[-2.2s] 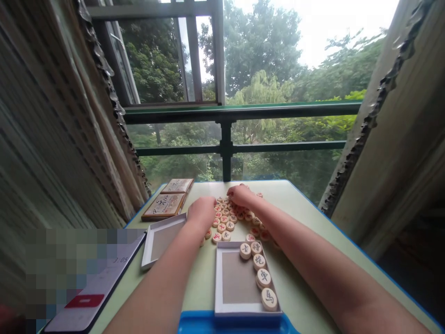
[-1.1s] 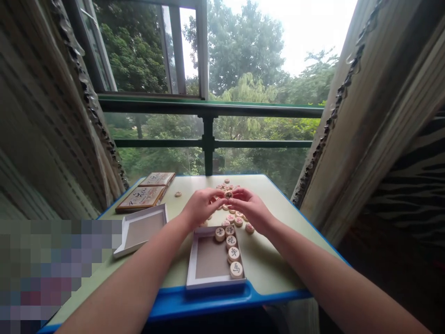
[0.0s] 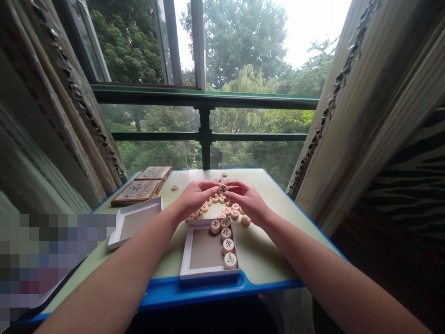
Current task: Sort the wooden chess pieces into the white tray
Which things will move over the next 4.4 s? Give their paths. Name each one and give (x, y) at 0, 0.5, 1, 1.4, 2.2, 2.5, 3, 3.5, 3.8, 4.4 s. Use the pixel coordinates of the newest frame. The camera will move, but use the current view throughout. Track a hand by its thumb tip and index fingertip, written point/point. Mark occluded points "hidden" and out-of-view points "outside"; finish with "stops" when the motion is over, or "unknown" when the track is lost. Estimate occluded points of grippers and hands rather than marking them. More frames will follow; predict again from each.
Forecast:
round wooden chess piece with black character: (223, 187) (224, 190) (220, 194) (222, 192) (202, 236) (204, 236) (212, 240) stops
left hand: (223, 188)/(224, 188) (223, 187)/(223, 187) (219, 194)/(220, 192) (222, 201)/(222, 190) (205, 246)/(206, 235) (207, 243)/(202, 235) (215, 244)/(207, 239) (213, 244)/(206, 243) (214, 243)/(206, 241) (216, 244)/(202, 244)
right hand: (223, 192)/(225, 186) (222, 197)/(227, 191) (221, 200)/(221, 193) (222, 197)/(222, 194) (229, 190)/(228, 198) (228, 194)/(231, 203) (225, 205)/(231, 212) (229, 204)/(230, 209) (230, 204)/(232, 210) (232, 204)/(235, 210)

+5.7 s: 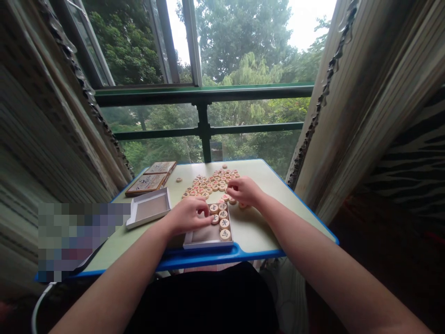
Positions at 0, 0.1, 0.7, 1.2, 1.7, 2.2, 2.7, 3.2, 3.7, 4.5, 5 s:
left hand: (211, 214)/(206, 217) (202, 201)/(202, 204) (200, 190)/(208, 188) (205, 187)/(209, 197) (203, 192)/(207, 192) (200, 189)/(207, 186) (200, 192)/(209, 194) (194, 193)/(208, 194) (192, 185)/(201, 188) (195, 190)/(205, 191) (194, 191)/(204, 193)
right hand: (229, 188)/(230, 193) (230, 186)/(229, 188) (225, 184)/(222, 185) (222, 184)/(225, 194) (220, 185)/(226, 196) (220, 187)/(224, 197) (219, 192)/(214, 191) (215, 192)/(216, 197) (220, 187)/(218, 194) (228, 187)/(225, 186) (224, 192)/(221, 190)

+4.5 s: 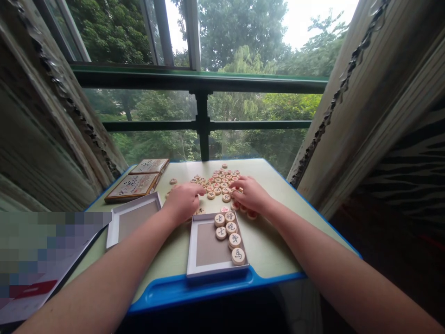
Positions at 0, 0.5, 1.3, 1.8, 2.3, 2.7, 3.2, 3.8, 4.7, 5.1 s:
round wooden chess piece with black character: hidden hidden hidden hidden hidden hidden (234, 193) (222, 208) (218, 232) (218, 233)
left hand: (194, 196)/(206, 196) (193, 197)/(204, 199) (209, 195)/(212, 195) (211, 195)/(213, 197) (207, 197)/(210, 198) (209, 198)/(208, 194) (208, 205)/(208, 200) (210, 203)/(211, 198) (213, 204)/(211, 201) (213, 204)/(212, 202)
right hand: (233, 192)/(228, 191) (228, 198)/(224, 196) (233, 192)/(227, 193) (229, 193)/(223, 190) (237, 190)/(229, 189) (234, 195)/(234, 194) (234, 197)/(232, 195) (223, 211)/(220, 207) (221, 237)/(216, 230) (220, 236)/(214, 230)

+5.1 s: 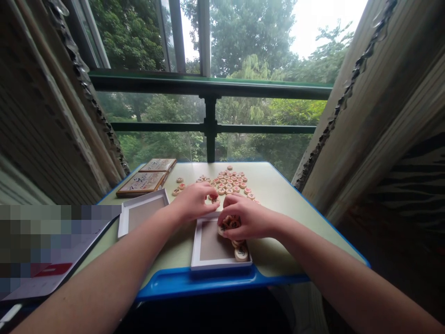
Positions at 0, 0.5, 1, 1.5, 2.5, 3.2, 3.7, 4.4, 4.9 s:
round wooden chess piece with black character: (212, 199) (214, 213) (214, 226) (226, 229) stops
round wooden chess piece with black character: (222, 230) (244, 193) (231, 198) (232, 198) (237, 196) (223, 209) (211, 233) (215, 238) (219, 241)
left hand: (219, 202)/(217, 201) (219, 218)/(215, 214) (216, 231)/(215, 226) (230, 232)/(222, 224) (232, 234)/(224, 229) (225, 221)/(222, 210) (213, 242)/(210, 231) (215, 244)/(212, 236) (220, 246)/(215, 239)
right hand: (225, 233)/(219, 226) (243, 193)/(241, 191) (229, 198)/(233, 196) (233, 198)/(235, 195) (236, 198)/(238, 194) (224, 214)/(227, 209) (257, 197)/(255, 209) (253, 224)/(243, 206) (250, 229)/(239, 211)

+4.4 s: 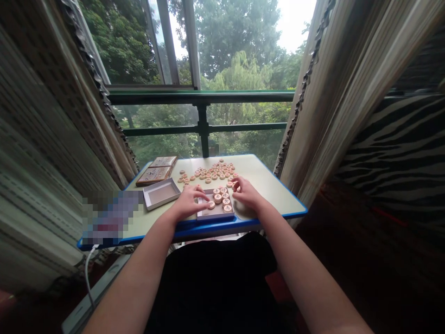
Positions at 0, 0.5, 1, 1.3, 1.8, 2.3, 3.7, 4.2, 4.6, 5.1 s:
left hand: (211, 205)/(209, 202) (214, 205)/(211, 203) (217, 206)/(214, 205) (219, 206)/(214, 206) (219, 204)/(214, 204) (215, 193)/(214, 194) (198, 179)/(203, 184) (216, 177)/(220, 176) (212, 176)/(216, 175) (216, 176)/(213, 176)
right hand: (236, 193)/(230, 183) (235, 196)/(227, 186) (233, 198)/(226, 191) (234, 198)/(226, 192) (233, 198)/(225, 192) (234, 199)/(225, 190) (235, 186)/(229, 185) (223, 170)/(220, 172) (221, 176)/(221, 175) (221, 177)/(220, 177)

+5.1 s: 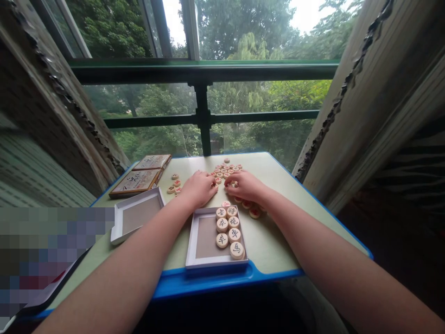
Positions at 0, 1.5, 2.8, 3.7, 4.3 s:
left hand: (218, 186)/(215, 185) (195, 181)/(203, 177) (206, 178)/(207, 173) (207, 180)/(209, 177) (226, 185)/(230, 187)
right hand: (226, 188)/(225, 186) (225, 190)/(221, 187) (229, 189)/(226, 184) (230, 182)/(227, 175) (233, 172)/(227, 171)

